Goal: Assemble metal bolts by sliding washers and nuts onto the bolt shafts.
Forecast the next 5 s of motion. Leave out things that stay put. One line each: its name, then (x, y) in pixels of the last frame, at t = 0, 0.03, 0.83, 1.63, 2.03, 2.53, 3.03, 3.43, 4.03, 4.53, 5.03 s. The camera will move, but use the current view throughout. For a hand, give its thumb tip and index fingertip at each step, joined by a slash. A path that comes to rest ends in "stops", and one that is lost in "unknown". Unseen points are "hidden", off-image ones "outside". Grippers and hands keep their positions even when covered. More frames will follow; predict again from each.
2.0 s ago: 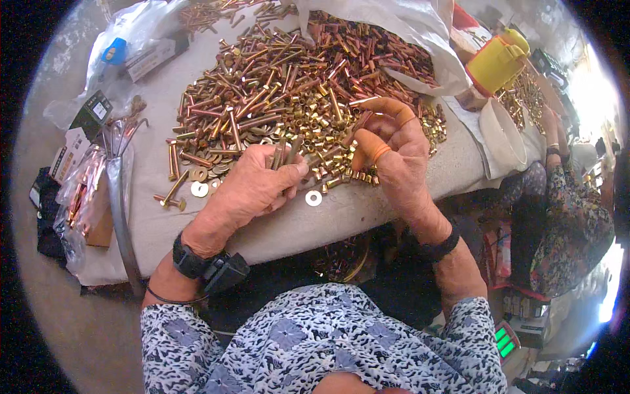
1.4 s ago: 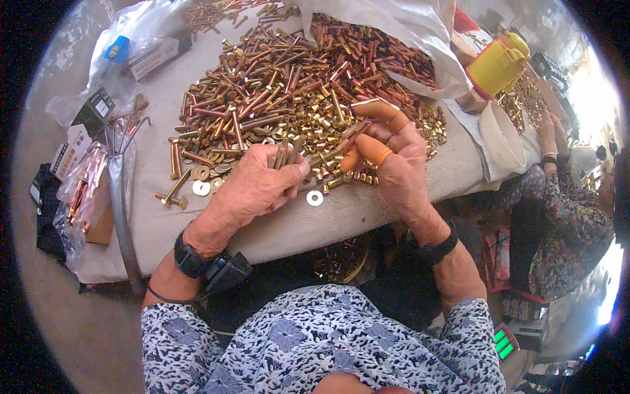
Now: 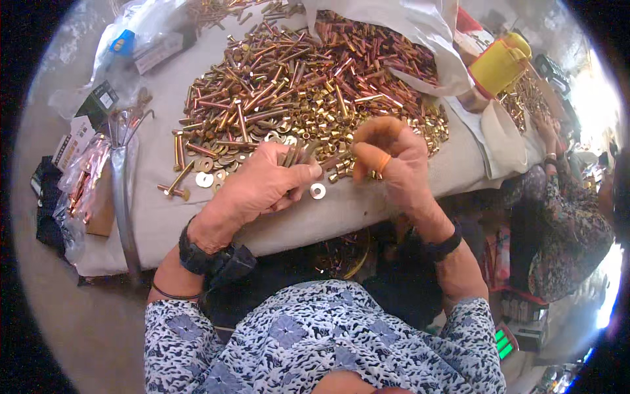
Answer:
bunch of brass bolts: (298, 155) (299, 155) (298, 159) (300, 161) (300, 158) (300, 158) (299, 161) (301, 173) (294, 156) (287, 151) (294, 156)
brass bolt: (334, 162) (333, 162) (332, 166) (332, 168) (334, 164) (332, 167) (337, 172) (339, 193) hidden hidden hidden
flat metal washer: (317, 191) (317, 191) (317, 191) (317, 191) (317, 191) (317, 191) (317, 191) (317, 191) (317, 191) (317, 181) (318, 171)
copper-colored sleeve: (332, 163) (331, 163) (330, 167) (331, 169) (331, 166) (329, 169) (334, 172) (337, 193) hidden hidden hidden
left hand: (321, 170)/(311, 181) (321, 170)/(311, 182) (319, 176)/(308, 186) (319, 176)/(309, 187) (319, 176)/(312, 185) (319, 175)/(310, 184) (322, 180)/(311, 187) (322, 200)/(315, 197) (312, 172)/(305, 184) (318, 163)/(313, 166) (319, 172)/(308, 182)
right hand: (357, 148)/(358, 136) (356, 150)/(357, 139) (350, 166)/(348, 156) (348, 161)/(353, 158) (354, 156)/(361, 152) (351, 162)/(356, 154) (358, 164)/(362, 163) (360, 162)/(367, 167) (330, 188)/(329, 171) (341, 167)/(343, 162) (353, 158)/(351, 151)

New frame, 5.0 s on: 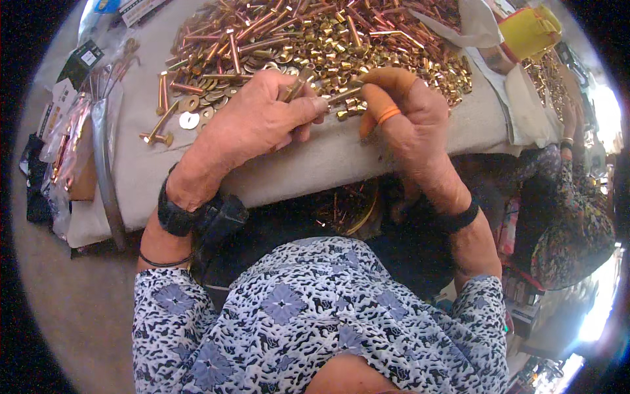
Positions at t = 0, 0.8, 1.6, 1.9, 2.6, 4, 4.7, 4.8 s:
bunch of brass bolts: (296, 88) (286, 77) (286, 82) (284, 83) (296, 92) (289, 91) (294, 91) (295, 92)
brass bolt: (343, 97) (337, 74) (339, 79) (335, 82) (342, 101) stops
flat metal washer: (325, 104) (321, 85) (322, 88) (318, 90) (326, 104) (319, 103) hidden hidden
left hand: (326, 106)/(312, 119) (320, 87)/(313, 106) (317, 92)/(310, 105) (311, 93)/(305, 105) (319, 102)/(313, 110) stops
right hand: (368, 93)/(365, 86) (395, 42)/(390, 27) (386, 71)/(381, 53) (381, 80)/(377, 60) (357, 103)/(352, 81) (367, 99)/(366, 89) (361, 97)/(365, 97) (361, 101)/(366, 101)

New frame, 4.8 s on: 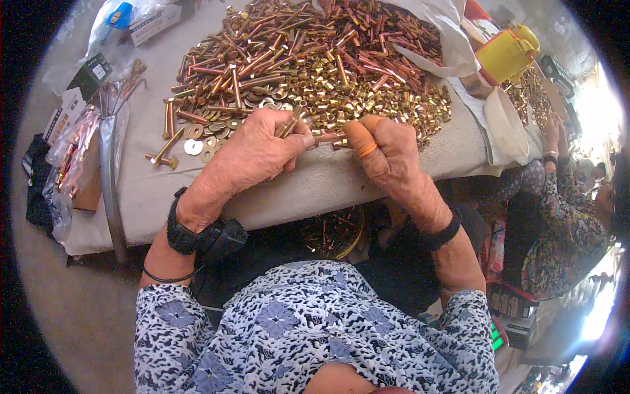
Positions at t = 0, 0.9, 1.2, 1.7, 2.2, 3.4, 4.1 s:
bunch of brass bolts: (288, 126) (288, 124) (288, 126) (287, 126) (289, 129) (237, 70) (247, 106)
left hand: (311, 139)/(303, 147) (311, 138)/(305, 149) (315, 142)/(308, 152) (313, 141)/(307, 149) (317, 149)/(309, 152) (259, 73)/(267, 75) (249, 101)/(255, 101)
right hand: (347, 135)/(351, 135) (358, 130)/(365, 121) (359, 135)/(365, 131) (347, 144)/(355, 132) (356, 145)/(363, 134) (279, 143)/(271, 120) (285, 129)/(296, 117)

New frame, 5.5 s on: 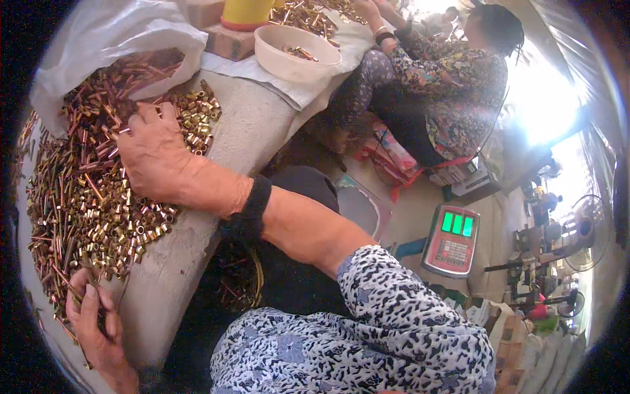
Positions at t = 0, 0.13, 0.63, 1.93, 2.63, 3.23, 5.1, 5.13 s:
bunch of brass bolts: (83, 288) (84, 285) (87, 300) (83, 305) (83, 295) (84, 284) (97, 282) (98, 281)
brass bolt: hidden hidden hidden hidden hidden (105, 264) (119, 261) (119, 263)
left hand: (87, 286)/(90, 276) (88, 286)/(90, 274) (76, 293)/(81, 276) (86, 313)/(71, 289) (98, 281)/(104, 268) (99, 279)/(104, 267) (113, 280)/(119, 271) (113, 279)/(120, 270)
right hand: (129, 155)/(128, 138) (131, 161)/(128, 141) (136, 159)/(131, 146) (123, 200)/(106, 171) (123, 184)/(113, 148) (131, 208)/(118, 190) (127, 242)/(117, 240) (126, 249)/(115, 247)

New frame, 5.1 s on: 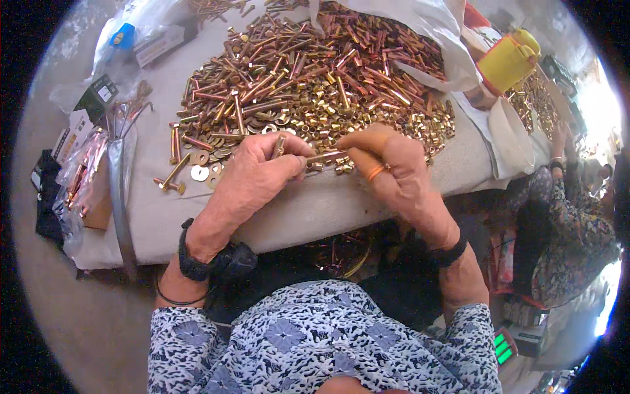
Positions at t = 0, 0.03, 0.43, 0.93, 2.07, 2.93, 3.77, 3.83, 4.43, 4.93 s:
bunch of brass bolts: (279, 149) (279, 149) (272, 146) (238, 136) (240, 151) (229, 153) (236, 158) (236, 159) (273, 156) (281, 158)
brass bolt: (326, 157) (326, 158) (310, 149) hidden hidden hidden hidden hidden (324, 151) (327, 156)
left hand: (300, 162)/(308, 162) (302, 162)/(309, 162) (303, 149)/(309, 163) (264, 131)/(269, 140) (270, 146)/(271, 157) (256, 160)/(257, 143) (268, 151)/(267, 157) (269, 152)/(268, 156) (306, 160)/(307, 174) (312, 163)/(309, 175)
right hand: (354, 153)/(349, 144) (350, 156)/(343, 146) (320, 151)/(317, 132) (305, 180)/(303, 164) (323, 136)/(326, 121) (315, 167)/(310, 154) (307, 170)/(323, 168) (309, 171)/(325, 171) (355, 142)/(354, 130) (346, 157)/(341, 144)

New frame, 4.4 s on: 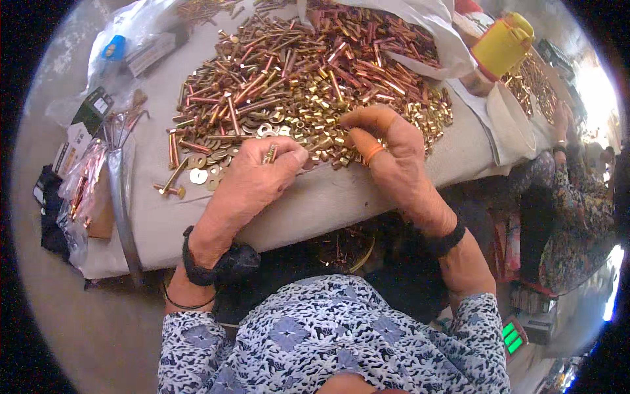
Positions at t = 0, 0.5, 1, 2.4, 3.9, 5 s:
bunch of brass bolts: (270, 155) (277, 155) (278, 155) (279, 157) (225, 118) (264, 144)
left hand: (303, 155)/(304, 170) (308, 158)/(306, 171) (310, 161)/(307, 172) (313, 162)/(311, 178) (240, 124)/(249, 120) (276, 148)/(277, 162)
right hand: (351, 135)/(349, 122) (342, 150)/(337, 137) (340, 153)/(347, 146) (335, 159)/(342, 144) (298, 143)/(295, 112) (303, 134)/(305, 127)

